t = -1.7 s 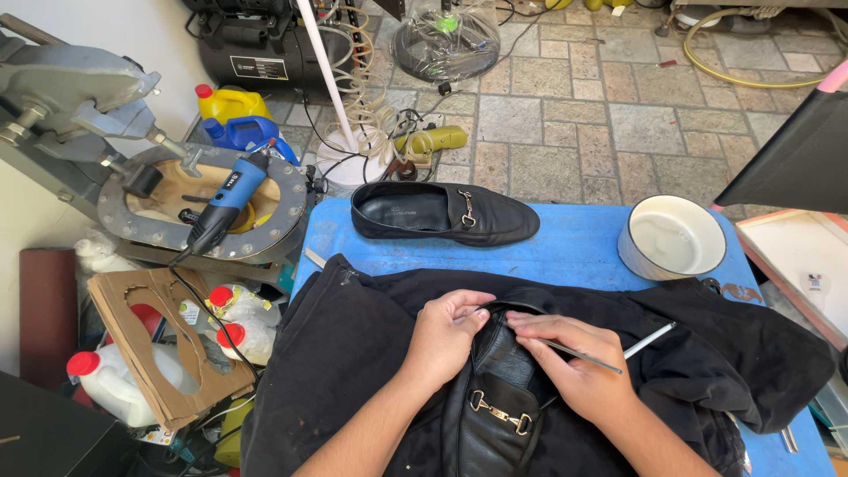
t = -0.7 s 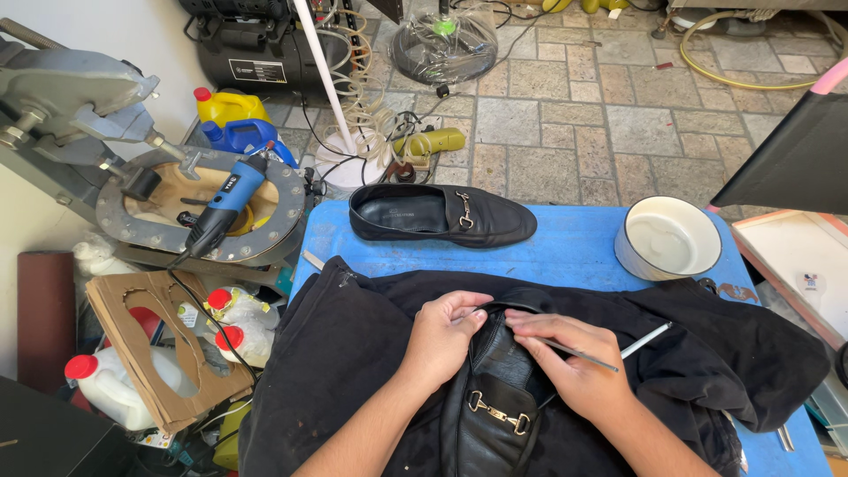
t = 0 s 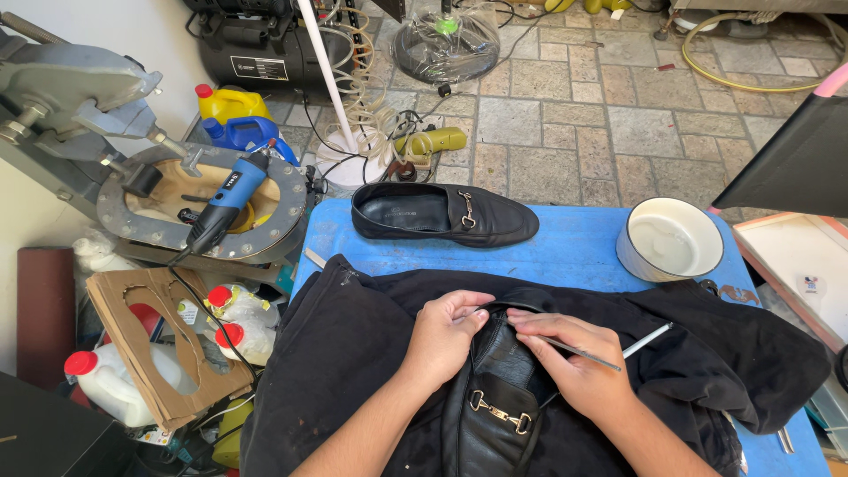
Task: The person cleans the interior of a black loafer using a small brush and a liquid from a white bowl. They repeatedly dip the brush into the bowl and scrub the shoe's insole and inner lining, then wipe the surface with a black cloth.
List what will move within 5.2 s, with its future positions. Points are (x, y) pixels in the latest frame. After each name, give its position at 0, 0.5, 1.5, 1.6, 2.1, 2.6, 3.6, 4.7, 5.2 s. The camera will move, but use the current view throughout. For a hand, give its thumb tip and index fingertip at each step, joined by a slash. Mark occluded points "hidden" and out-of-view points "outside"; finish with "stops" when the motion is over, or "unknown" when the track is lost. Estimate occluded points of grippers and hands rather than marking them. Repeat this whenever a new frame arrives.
black leather loafer with metal buckle: (500, 401) (500, 401) (499, 402) (502, 402) (506, 405) (513, 417) (513, 430) (516, 408) (516, 400)
thin flat metal blade tool: (574, 351) (573, 349) (615, 347) (652, 328) (679, 322) (591, 317) (572, 312) (627, 444) (627, 444)
left hand: (485, 313)/(492, 298) (486, 312)/(493, 298) (484, 319)/(490, 297) (487, 329)/(490, 295) (500, 313)/(492, 309) (503, 333)/(507, 305) (519, 319)/(506, 311) (466, 322)/(468, 290) (467, 351)/(457, 301)
right hand: (523, 338)/(520, 328) (527, 334)/(525, 323) (561, 337)/(555, 331) (612, 314)/(609, 306) (644, 296)/(624, 303) (552, 330)/(557, 296) (536, 329)/(536, 306) (651, 401)/(635, 367) (617, 376)/(612, 349)

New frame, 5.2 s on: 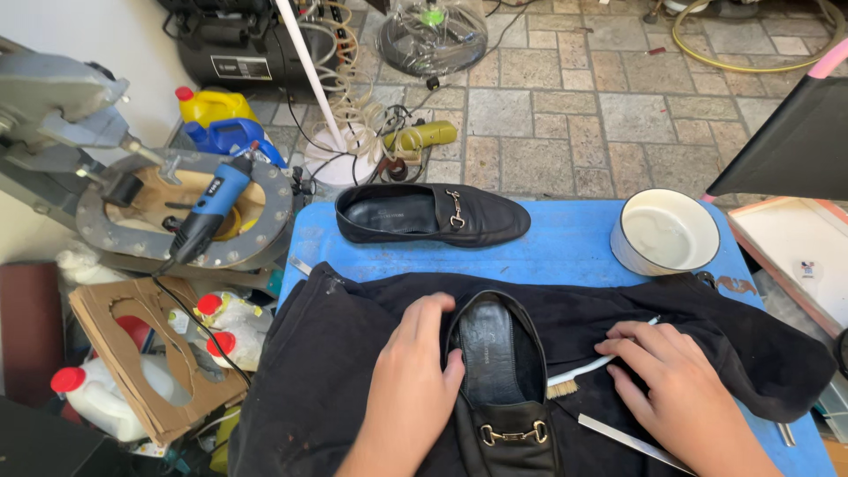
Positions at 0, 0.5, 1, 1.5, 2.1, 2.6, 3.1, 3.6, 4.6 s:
black leather loafer with metal buckle: (507, 407) (499, 410) (501, 413) (503, 412) (501, 411) (503, 413) (502, 414) (501, 413) (460, 398)
thin flat metal blade tool: (635, 444) (635, 444) (635, 444) (635, 444) (635, 444) (635, 444) (635, 444) (635, 444) (550, 368)
left hand: (456, 357)/(444, 306) (450, 363)/(448, 332) (451, 347)/(450, 339) (452, 353)/(448, 344) (452, 343)/(447, 340) (456, 354)/(451, 341) (452, 352)/(449, 342) (453, 343)/(447, 335) (432, 332)/(441, 292)
right hand: (610, 376)/(604, 348) (500, 349)/(521, 294) (492, 348)/(502, 291) (497, 348)/(501, 297) (497, 350)/(500, 296) (498, 351)/(500, 299) (498, 350)/(500, 299) (623, 415)/(629, 376) (511, 371)/(514, 358)

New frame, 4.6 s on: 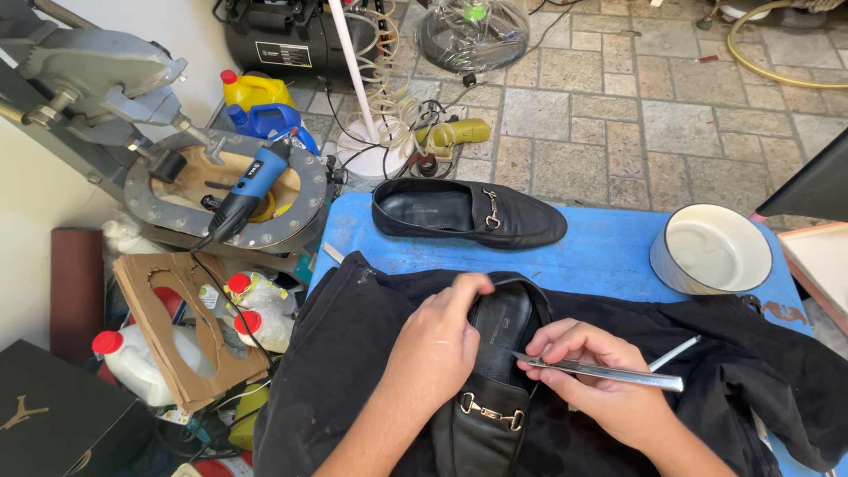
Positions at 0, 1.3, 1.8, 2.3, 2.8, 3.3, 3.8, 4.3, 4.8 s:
thin flat metal blade tool: (599, 371) (554, 295) (537, 285) (540, 282) (547, 283) (556, 290) (537, 310) (527, 310) (521, 332)
left hand: (467, 326)/(480, 286) (484, 312)/(473, 307) (491, 309)/(483, 298) (492, 309)/(484, 298) (491, 308)/(484, 298) (490, 318)/(484, 292) (490, 327)/(485, 288) stops
right hand: (545, 372)/(549, 360) (514, 311)/(519, 296) (507, 304)/(520, 286) (506, 302)/(522, 288) (509, 300)/(524, 291) (520, 305)/(521, 290) (513, 318)/(509, 302) (508, 319)/(507, 305) (504, 331)/(501, 316)

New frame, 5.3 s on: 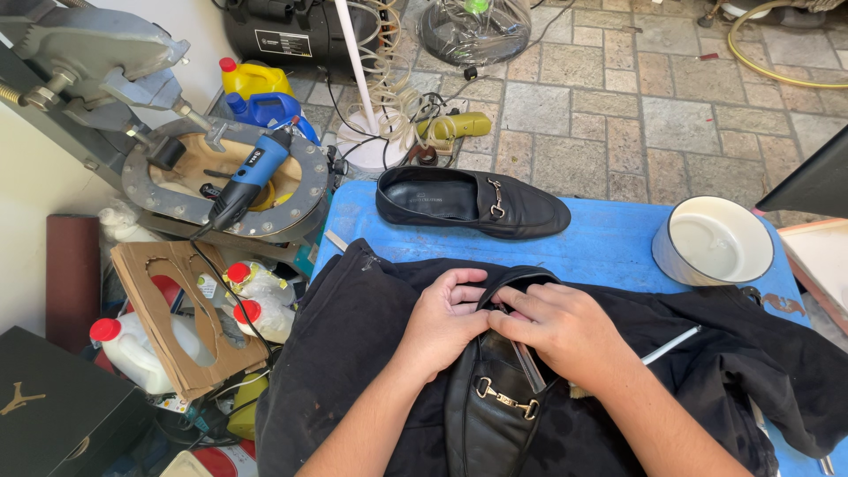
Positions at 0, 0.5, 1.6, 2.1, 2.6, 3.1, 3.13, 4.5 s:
thin flat metal blade tool: (523, 355) (527, 357) (542, 303) (540, 311) (532, 351) (547, 356) (556, 352) (596, 285)
left hand: (498, 311)/(486, 274) (491, 316)/(487, 276) (489, 309)/(485, 278) (489, 310)/(486, 278) (491, 310)/(483, 275) (491, 311)/(484, 277) (490, 310)/(484, 277) (490, 301)/(488, 295)
right hand: (511, 331)/(495, 315) (516, 335)/(505, 315) (513, 308)/(508, 294) (513, 312)/(506, 290) (516, 333)/(497, 309) (520, 326)/(505, 308) (522, 324)/(508, 307) (550, 287)/(541, 275)

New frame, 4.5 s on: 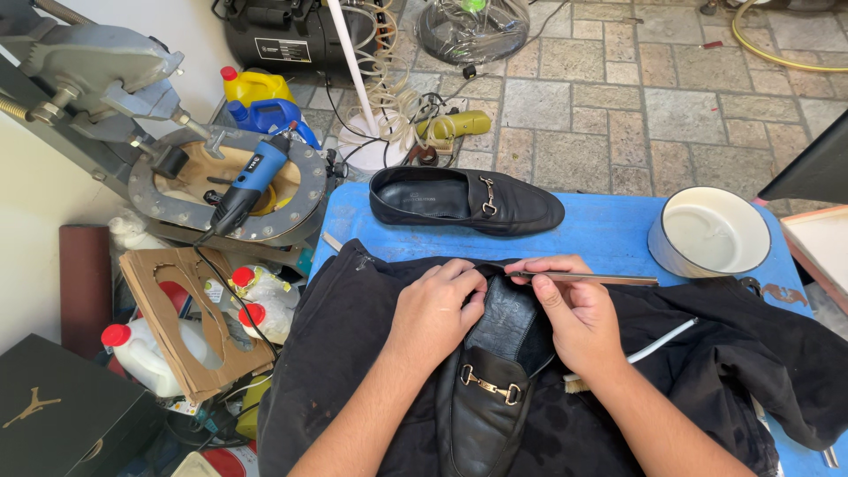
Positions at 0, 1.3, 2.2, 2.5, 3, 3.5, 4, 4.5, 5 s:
black leather loafer with metal buckle: (494, 370) (525, 373) (515, 361) stops
thin flat metal blade tool: (583, 277) (539, 341) (502, 367) (506, 365) (513, 364) (509, 362) (510, 356) (513, 349) (508, 360)
left hand: (480, 296)/(479, 290) (483, 341)/(469, 290) (471, 337)/(457, 281) stops
right hand: (538, 280)/(530, 268) (499, 328)/(495, 312) (475, 342)/(475, 323) (476, 342)/(479, 328) (477, 340)/(481, 325) (475, 343)/(482, 331) (477, 338)/(480, 323) (478, 332)/(483, 321) (476, 340)/(481, 326)

